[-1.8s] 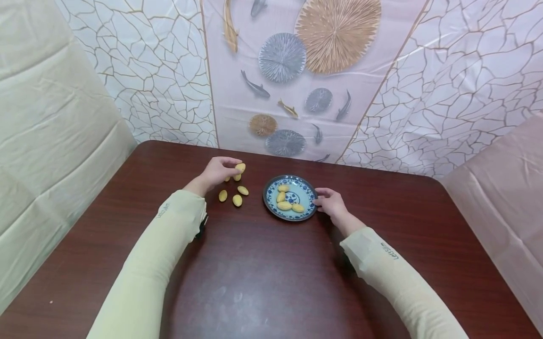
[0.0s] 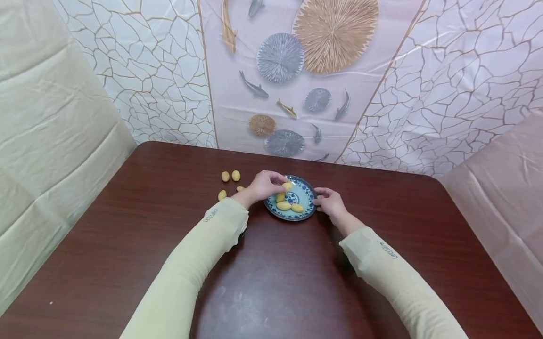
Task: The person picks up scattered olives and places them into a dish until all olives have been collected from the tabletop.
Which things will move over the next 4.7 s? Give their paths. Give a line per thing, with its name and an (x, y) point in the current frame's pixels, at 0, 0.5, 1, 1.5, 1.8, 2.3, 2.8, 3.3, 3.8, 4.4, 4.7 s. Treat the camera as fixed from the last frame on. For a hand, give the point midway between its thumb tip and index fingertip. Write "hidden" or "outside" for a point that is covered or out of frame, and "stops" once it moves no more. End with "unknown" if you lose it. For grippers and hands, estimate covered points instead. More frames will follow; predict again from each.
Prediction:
yellow olive: (287, 186) (290, 191) (290, 196) stops
left hand: (293, 186) (295, 191) (295, 191) (282, 176) (264, 170) (242, 176) (230, 185) (230, 192) (230, 194) (232, 196) (235, 191)

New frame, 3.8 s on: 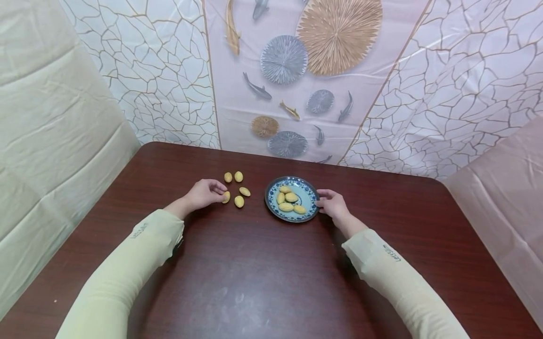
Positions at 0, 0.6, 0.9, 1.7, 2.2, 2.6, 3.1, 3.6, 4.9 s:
yellow olive: (226, 197) (228, 197) (231, 193) (256, 177) (271, 170) (281, 172) (290, 176) (294, 179) (293, 187)
left hand: (232, 194) (234, 197) (238, 192) (263, 176) (278, 170) (286, 170) (295, 174) (299, 177) (298, 180)

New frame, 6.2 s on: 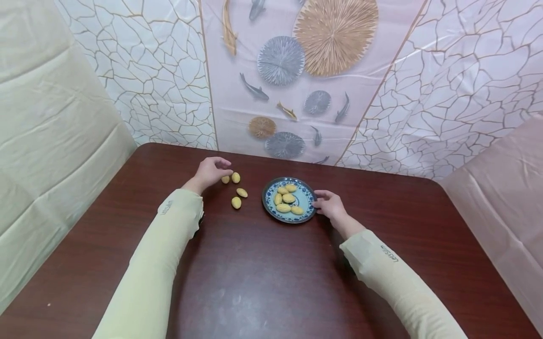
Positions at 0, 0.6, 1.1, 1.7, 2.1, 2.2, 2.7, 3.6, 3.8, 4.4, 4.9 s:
yellow olive: (225, 179) (226, 177) (225, 177) (225, 176) (229, 172) (229, 171) (240, 169) (272, 173) (278, 176) (296, 186) (297, 188)
left hand: (237, 168) (233, 176) (233, 176) (233, 176) (235, 172) (236, 171) (246, 169) (279, 173) (284, 176) (302, 186) (303, 189)

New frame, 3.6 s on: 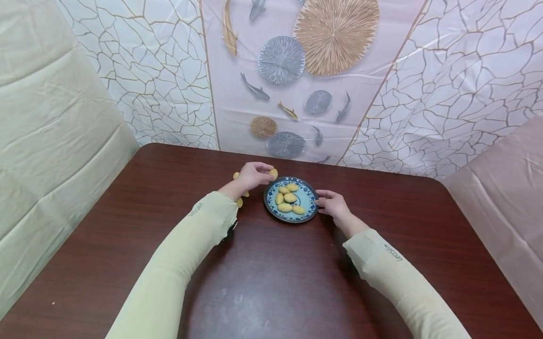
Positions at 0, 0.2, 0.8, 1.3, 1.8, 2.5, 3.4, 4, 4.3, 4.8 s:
yellow olive: (273, 173) (279, 176) (297, 186) (299, 188) (300, 193) stops
left hand: (280, 173) (286, 175) (303, 186) (305, 188) (307, 192) (301, 184) (255, 186) stops

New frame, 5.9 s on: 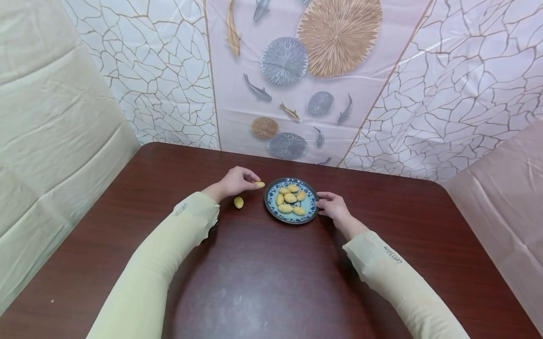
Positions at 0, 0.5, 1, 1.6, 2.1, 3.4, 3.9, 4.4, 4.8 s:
yellow olive: (259, 185) (274, 185) (292, 189) (306, 196) (308, 202) (303, 203) stops
left hand: (266, 184) (280, 185) (295, 189) (311, 196) (313, 201) (286, 183) (261, 190) (248, 198) (246, 202)

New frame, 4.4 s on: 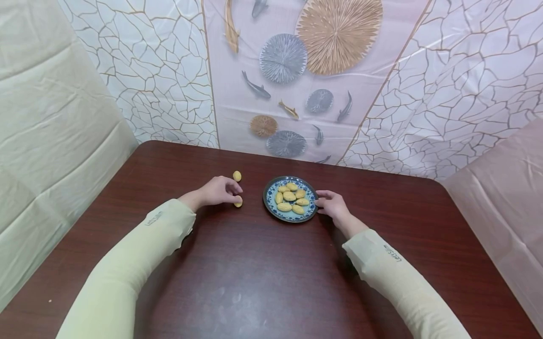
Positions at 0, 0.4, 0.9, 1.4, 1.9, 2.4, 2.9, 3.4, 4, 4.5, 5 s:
yellow olive: (238, 202) (237, 201) (237, 203) (240, 200) (250, 199) (267, 195) (287, 212) stops
left hand: (247, 197) (245, 201) (243, 204) (247, 201) (257, 199) (274, 197) (286, 197) (272, 179) (248, 166) (245, 170) (243, 174)

